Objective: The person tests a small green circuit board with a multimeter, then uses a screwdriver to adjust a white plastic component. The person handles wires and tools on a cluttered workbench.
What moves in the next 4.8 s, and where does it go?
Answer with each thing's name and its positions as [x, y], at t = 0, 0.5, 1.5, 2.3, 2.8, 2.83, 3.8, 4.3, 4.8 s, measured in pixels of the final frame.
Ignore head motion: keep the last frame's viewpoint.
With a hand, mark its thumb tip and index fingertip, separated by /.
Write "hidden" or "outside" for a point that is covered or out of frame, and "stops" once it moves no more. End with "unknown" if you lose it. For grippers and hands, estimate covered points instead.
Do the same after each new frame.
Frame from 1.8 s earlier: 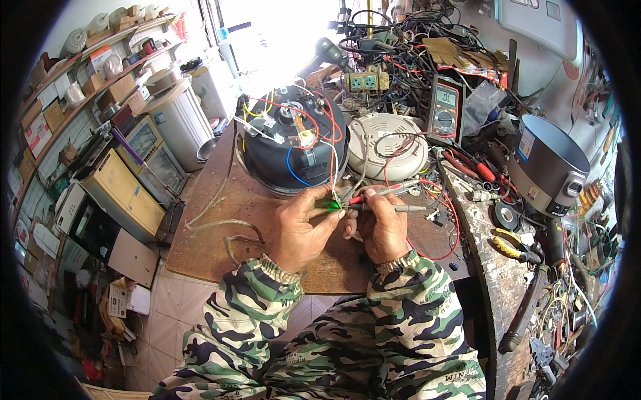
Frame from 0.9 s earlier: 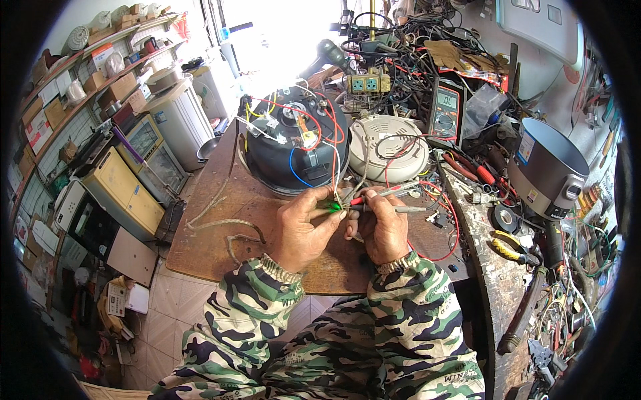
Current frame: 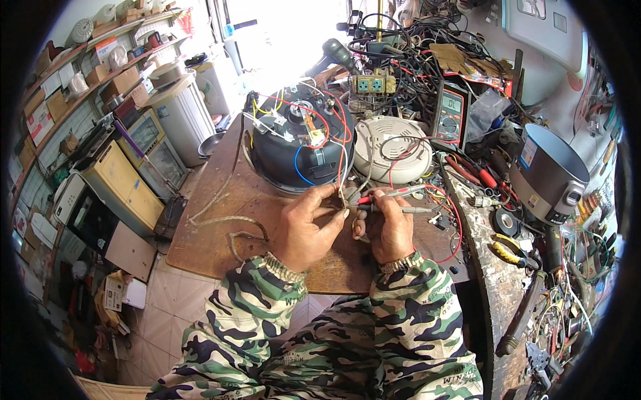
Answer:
small green circuit board: [344, 201] [339, 199] [337, 200] [342, 204] [348, 204] [349, 203] [351, 203] [335, 197] [331, 197]
pair of multimeter test probes: [397, 201] [395, 203] [394, 203] [392, 202] [400, 198] [401, 198] [407, 201] [405, 199] [408, 194]
left hand: [342, 211]/[339, 186] [344, 212]/[341, 190] [342, 213]/[339, 192] [345, 213]/[342, 190] [354, 210]/[349, 186] [354, 210]/[349, 185] [350, 210]/[346, 185] [336, 204]/[334, 184] [331, 205]/[330, 184]
right hand: [380, 192]/[370, 195] [376, 194]/[364, 195] [372, 196]/[363, 198] [379, 194]/[367, 194] [389, 190]/[375, 194] [390, 190]/[376, 194] [390, 190]/[379, 194] [379, 187]/[381, 190] [387, 188]/[392, 187]

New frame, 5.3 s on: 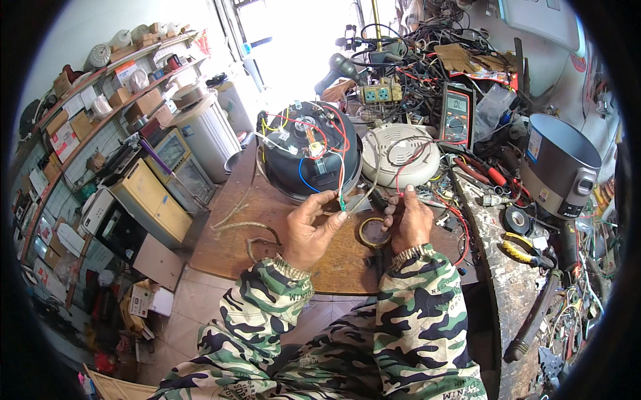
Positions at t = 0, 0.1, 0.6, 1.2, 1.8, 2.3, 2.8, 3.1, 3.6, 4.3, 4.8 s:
small green circuit board: [342, 204] [350, 203] [325, 204] hidden hidden hidden hidden hidden hidden hidden hidden
left hand: [343, 214]/[337, 193] [351, 215]/[345, 194] [321, 218]/[324, 204] [357, 246]/[367, 245] [530, 392]/[523, 392] unknown
right hand: [410, 186]/[394, 198] [416, 187]/[403, 196] [436, 261]/[422, 271] unknown

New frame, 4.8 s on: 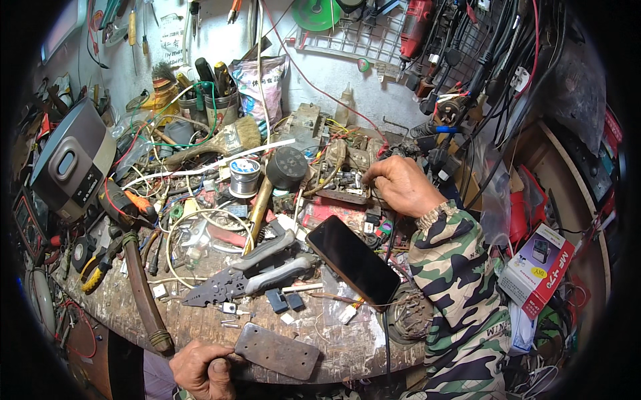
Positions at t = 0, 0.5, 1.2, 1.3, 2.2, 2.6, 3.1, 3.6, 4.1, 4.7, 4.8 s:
small white plastic component: hidden hidden hidden hidden hidden hidden [370, 227] [375, 219] [360, 211] [365, 207] [362, 205]
left hand: [223, 375]/[226, 343] [222, 370]/[226, 343] [224, 375]/[223, 342] [223, 369]/[225, 344] [221, 350]/[225, 347] [233, 348]/[231, 345] [227, 348]/[226, 344] [222, 346]/[223, 344] [220, 343]/[221, 342] stops
right hand: [382, 182]/[368, 179] [381, 180]/[367, 174] [382, 179]/[368, 172] [378, 182]/[363, 175] [384, 198]/[375, 191] [370, 216]/[363, 207] [381, 226]/[367, 217] [384, 223]/[380, 208] [365, 222]/[359, 206] [371, 214]/[371, 199] [367, 213]/[369, 198]

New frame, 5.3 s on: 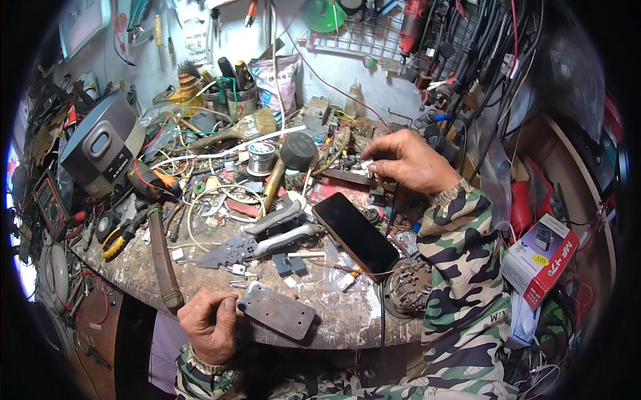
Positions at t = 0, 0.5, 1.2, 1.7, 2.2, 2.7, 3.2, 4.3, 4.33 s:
small white plastic component: [368, 166] [382, 150] [388, 131] [337, 175] [295, 181] [296, 186] [297, 186] [192, 322] [189, 334]
left hand: [229, 298]/[231, 297] [226, 297]/[229, 298] [272, 190]/[272, 186] [232, 144]/[237, 140] [275, 171]/[284, 166] [282, 186]/[290, 176] [298, 204]/[297, 178] [202, 332]/[182, 310] [196, 341]/[176, 321]
right hand: [373, 168]/[366, 163] [385, 153]/[383, 146] [398, 135]/[391, 123] [350, 172]/[345, 156] [300, 183]/[298, 169] [298, 197]/[299, 174] [298, 199]/[304, 182] [318, 167]/[306, 155] [312, 165]/[300, 152]

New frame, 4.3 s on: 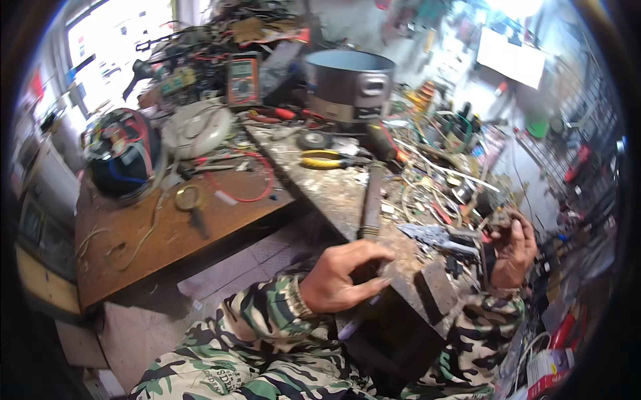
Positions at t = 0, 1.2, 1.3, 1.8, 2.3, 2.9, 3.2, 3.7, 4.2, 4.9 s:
small white plastic component: [387, 270] [175, 235] [174, 235] [168, 234] [162, 236] [161, 240] [168, 239] [181, 239] [186, 236] [186, 236]
left hand: [386, 279]/[391, 255] [178, 242]/[174, 221] [177, 243]/[173, 221] [170, 243]/[166, 223] [162, 244]/[158, 226] [166, 249]/[156, 230] [171, 250]/[161, 230] [185, 248]/[179, 231] [190, 245]/[181, 228] [190, 245]/[180, 228]
right hand: [519, 222]/[514, 210] [229, 228]/[230, 222] [228, 215]/[229, 211] [225, 209]/[227, 210] [216, 222]/[217, 217] [211, 229]/[213, 221] [212, 225]/[215, 219] [220, 218]/[224, 220] [226, 216]/[228, 214] [225, 217]/[227, 216]

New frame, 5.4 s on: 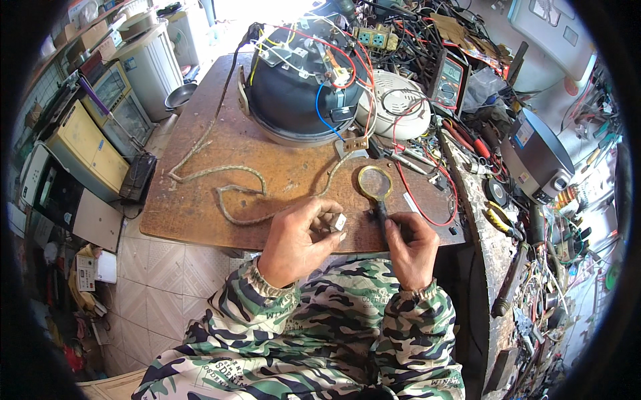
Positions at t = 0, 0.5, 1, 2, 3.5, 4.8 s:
small white plastic component: [339, 222] [340, 231] [343, 237] [325, 234] [321, 239] [325, 230]
left hand: [338, 235]/[337, 211] [338, 238]/[341, 221] [337, 248]/[348, 224] [325, 245]/[329, 223] [324, 254]/[321, 229] [329, 243]/[326, 221]
right hand: [388, 225]/[392, 222] [344, 235]/[347, 233] [344, 241]/[348, 239] [450, 212]/[454, 212] [494, 177]/[498, 175] [544, 173]/[544, 182]

